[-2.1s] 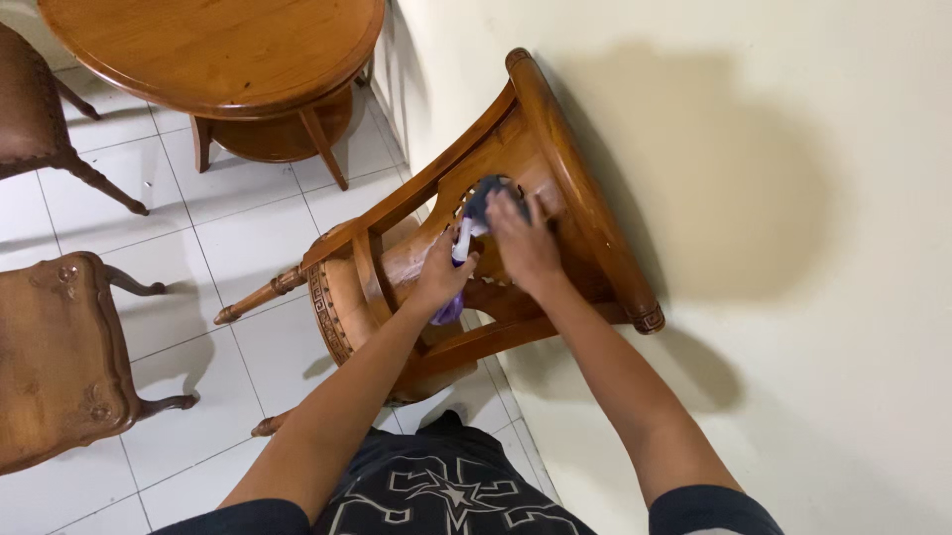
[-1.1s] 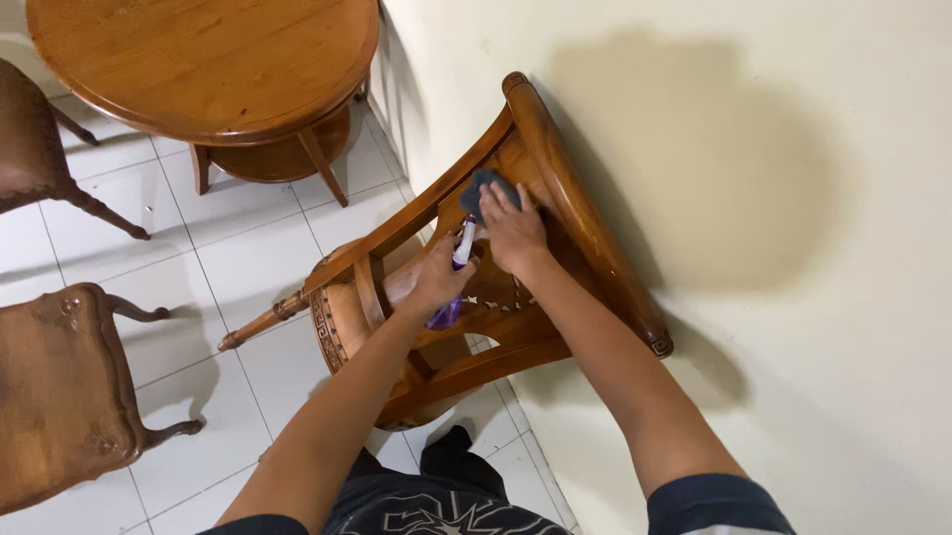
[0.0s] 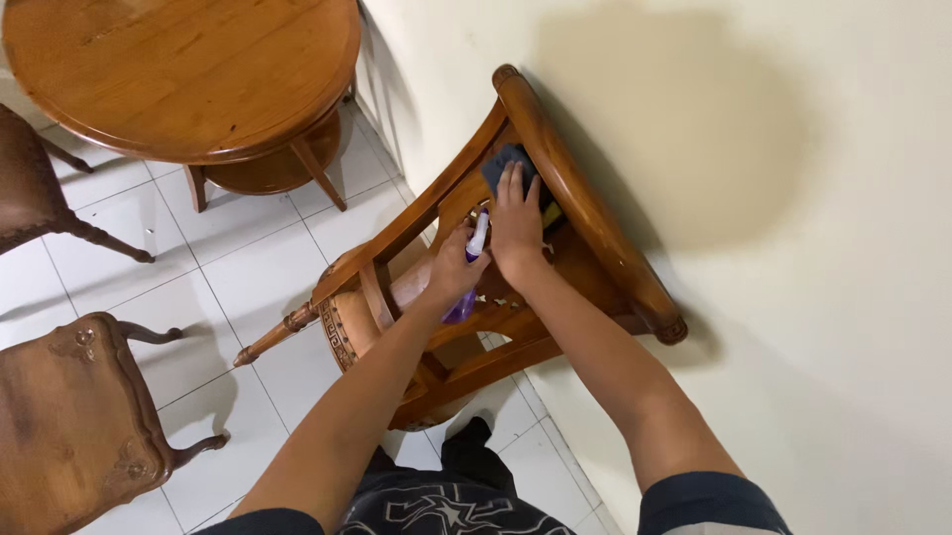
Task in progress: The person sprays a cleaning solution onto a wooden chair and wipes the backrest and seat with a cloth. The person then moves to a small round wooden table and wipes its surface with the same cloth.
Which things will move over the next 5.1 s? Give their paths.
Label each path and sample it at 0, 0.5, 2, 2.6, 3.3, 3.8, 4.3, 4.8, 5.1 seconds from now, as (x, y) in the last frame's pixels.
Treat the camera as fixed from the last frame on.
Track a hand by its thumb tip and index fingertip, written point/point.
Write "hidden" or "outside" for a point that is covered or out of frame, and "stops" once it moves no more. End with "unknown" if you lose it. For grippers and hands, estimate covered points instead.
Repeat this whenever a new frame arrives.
purple spray bottle: (467, 276) (472, 280) (516, 286) (526, 276) (514, 275) (505, 246) (501, 236) (492, 230) (494, 221)
dark gray and yellow cloth: (513, 178) (532, 210) (598, 226) (604, 233) (620, 204) (564, 171) (554, 159) (543, 160) (525, 150)
left hand: (489, 250)/(473, 227) (497, 259)/(479, 231) (548, 267)/(535, 238) (555, 247)/(545, 226) (543, 250)/(531, 229) (536, 220)/(534, 195) (532, 214)/(525, 193) (520, 203)/(514, 185) (524, 188)/(514, 172)
right hand: (505, 225)/(510, 193) (528, 255)/(527, 208) (575, 260)/(607, 212) (598, 257)/(608, 224) (605, 249)/(629, 196) (553, 202)/(575, 152) (543, 173)/(570, 133) (531, 161)/(555, 128) (518, 142)/(544, 113)

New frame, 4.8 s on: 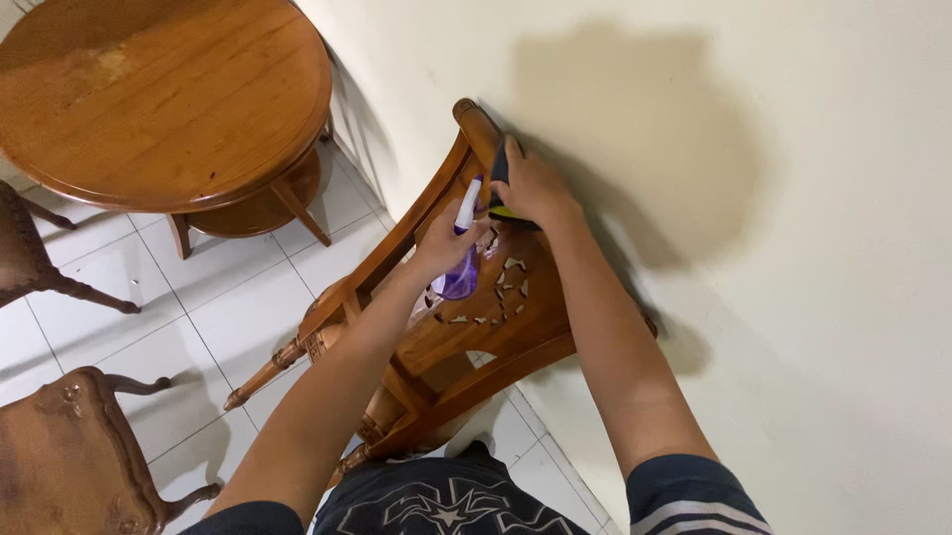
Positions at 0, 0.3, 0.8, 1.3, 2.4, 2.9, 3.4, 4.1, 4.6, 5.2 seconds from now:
purple spray bottle: (461, 251) (463, 243) (464, 243) (452, 261) (433, 326) (414, 341) (410, 337) (396, 344) (411, 328) (431, 323)
dark gray and yellow cloth: (506, 181) (489, 173) (486, 156) (492, 157) (508, 245) (491, 259) (452, 285) (443, 279) (453, 301) (479, 303)
left hand: (485, 224)/(480, 207) (488, 209)/(479, 194) (485, 209)/(479, 202) (476, 223)/(469, 213) (455, 294)/(444, 284) (437, 317)/(427, 305) (432, 317)/(418, 301) (417, 320)/(407, 306) (419, 304)/(427, 295) (445, 293)/(453, 278)
right hand: (494, 182)/(515, 150) (481, 165)/(504, 136) (481, 148)/(478, 110) (497, 186)/(488, 140) (489, 287)/(490, 237) (474, 295)/(462, 254) (440, 328)/(433, 292) (444, 277)/(433, 246) (471, 284)/(457, 271) (488, 317)/(480, 289)

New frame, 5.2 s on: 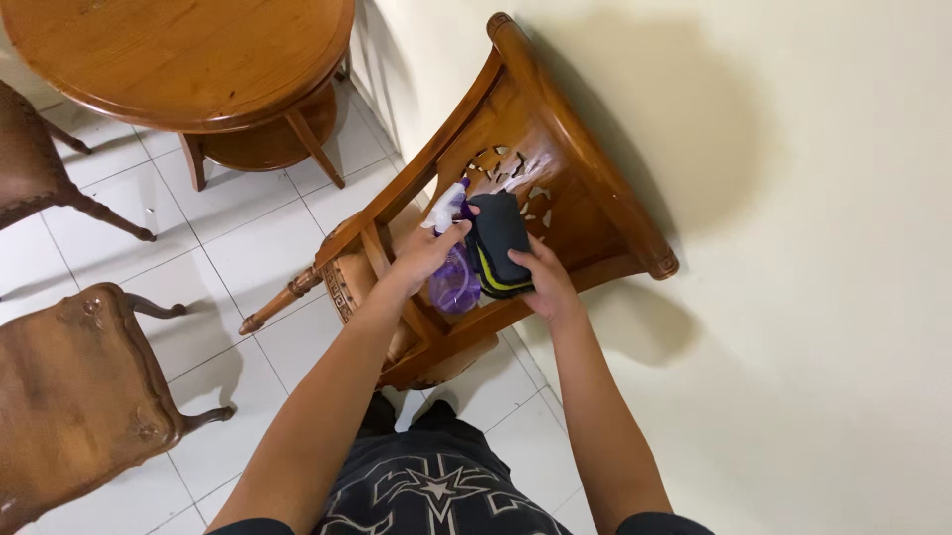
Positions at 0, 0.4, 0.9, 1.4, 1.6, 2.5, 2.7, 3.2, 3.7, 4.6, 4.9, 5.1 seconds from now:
purple spray bottle: (452, 256) (447, 265) (442, 272) (437, 263) (425, 278) (414, 303) (412, 306) (440, 283) (479, 272) (506, 272) (497, 273) (482, 275)
dark gray and yellow cloth: (500, 242) (525, 232) (480, 206) (480, 168) (456, 193) (467, 198) (433, 252) (501, 214) (572, 203) (546, 219) (536, 189) (518, 190)
left hand: (469, 225)/(476, 213) (458, 237)/(459, 225) (459, 239)/(452, 230) (456, 240)/(445, 209) (443, 251)/(433, 230) (429, 281)/(415, 265) (429, 281)/(417, 265) (458, 268)/(437, 238) (502, 253)/(484, 222) (524, 253)/(513, 235) (515, 254)/(508, 245) (501, 254)/(503, 243)
right hand: (508, 255)/(501, 229) (527, 254)/(530, 215) (490, 229)/(465, 201) (484, 189)/(475, 165) (460, 214)/(457, 187) (459, 237)/(457, 205) (440, 293)/(429, 278) (513, 252)/(502, 219) (556, 258)/(562, 219) (531, 259)/(546, 220) (532, 227)/(535, 195) (539, 199)/(535, 183)

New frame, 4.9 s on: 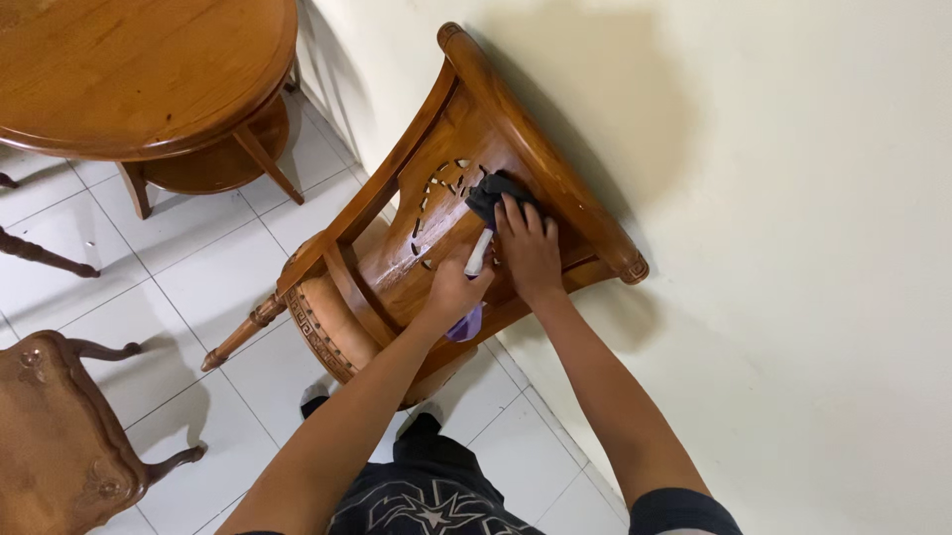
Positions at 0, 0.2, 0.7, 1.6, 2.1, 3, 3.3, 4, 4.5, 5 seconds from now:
purple spray bottle: (470, 291) (455, 297) (439, 291) (427, 266) (419, 255) (416, 264) (413, 268) (411, 255) (392, 269) (376, 298)
dark gray and yellow cloth: (503, 202) (484, 205) (470, 206) (448, 173) (442, 151) (446, 152) (439, 156) (415, 162) (410, 172) (388, 202)
left hand: (487, 270)/(479, 262) (472, 273)/(474, 261) (456, 260)/(462, 253) (442, 236)/(423, 214) (435, 227)/(417, 212) (430, 237)/(417, 224) (427, 240)/(413, 228) (426, 226)/(412, 219) (404, 234)/(393, 232) (388, 266)/(377, 261)
right hand: (501, 241)/(502, 209) (506, 213)/(501, 196) (492, 211)/(477, 200) (456, 203)/(442, 171) (456, 180)/(442, 139) (450, 189)/(433, 161) (462, 194)/(443, 159) (427, 184)/(410, 162) (418, 178)/(405, 156) (406, 215)/(390, 192)

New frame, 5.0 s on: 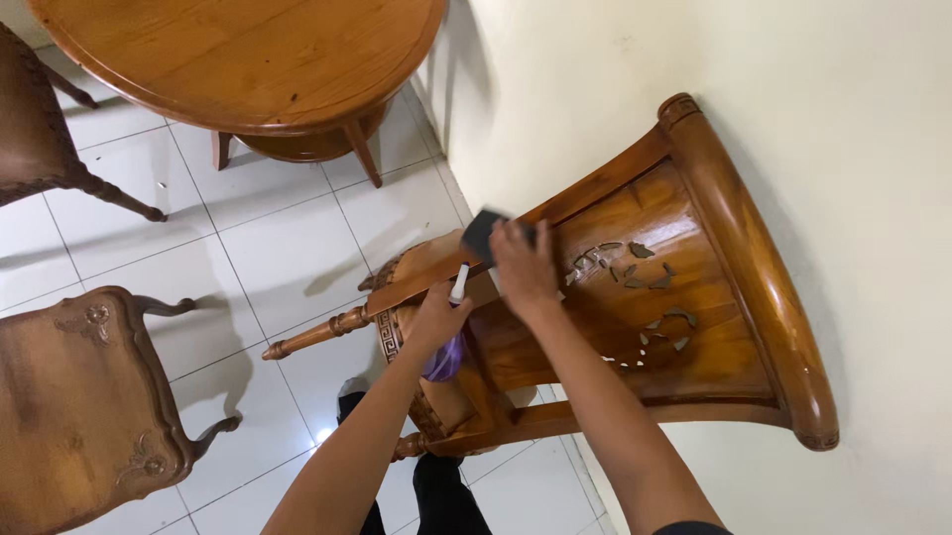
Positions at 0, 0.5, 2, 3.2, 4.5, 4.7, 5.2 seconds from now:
purple spray bottle: (448, 330) (427, 343) (395, 409) (389, 475) (188, 377) (190, 351) (202, 270)
dark gray and yellow cloth: (494, 238) (500, 229) (451, 373) (458, 458) (306, 322) (324, 288) (313, 192)
left hand: (469, 300)/(455, 288) (445, 313)/(432, 304) (421, 384)/(416, 365) (438, 458)/(452, 418) (238, 343)/(250, 317) (239, 314)/(254, 296) (245, 219)/(257, 216)
right hand: (512, 258)/(497, 227) (485, 251)/(492, 220) (469, 370)/(458, 360) (441, 472)/(490, 411) (307, 310)/(312, 292) (330, 278)/(337, 263) (322, 182)/(323, 167)

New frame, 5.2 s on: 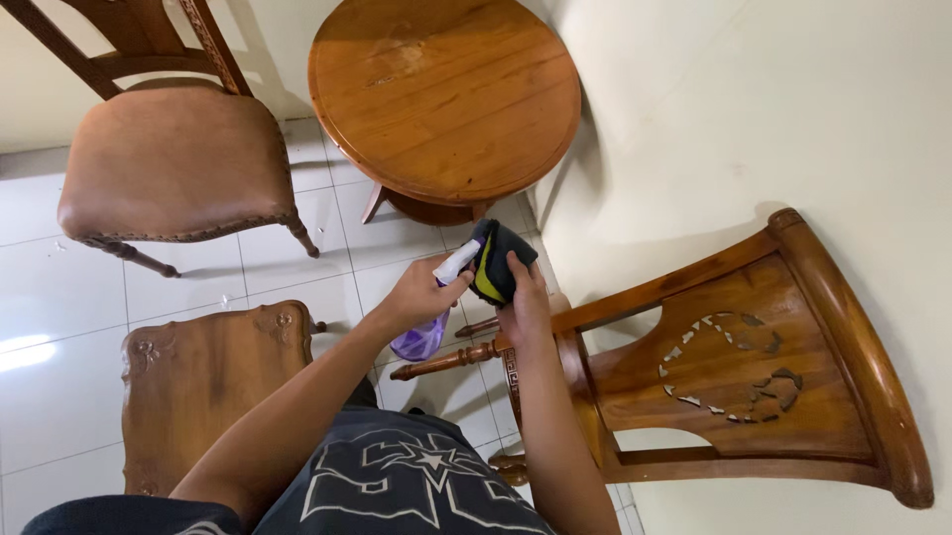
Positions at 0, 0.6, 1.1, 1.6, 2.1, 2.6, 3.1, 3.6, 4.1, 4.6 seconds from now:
purple spray bottle: (431, 308) (415, 230) (387, 173) (382, 163) (382, 149) (350, 142) (227, 92) (142, 29) (159, 23) (130, 8)
dark gray and yellow cloth: (500, 262) (473, 187) (442, 133) (440, 128) (430, 114) (403, 105) (300, 46) outside (213, 7) outside
left hand: (469, 277)/(468, 275) (454, 203)/(441, 222) (425, 150)/(417, 158) (420, 136)/(402, 155) (416, 114)/(406, 127) (378, 106)/(375, 109) (247, 57)/(247, 59) outside outside outside
right hand: (512, 256)/(507, 244) (489, 180)/(485, 174) (458, 127)/(453, 123) (457, 119)/(450, 113) (449, 102)/(436, 99) (410, 97)/(408, 91) (309, 38)/(316, 30) (199, 3)/outside outside/(221, 3) outside

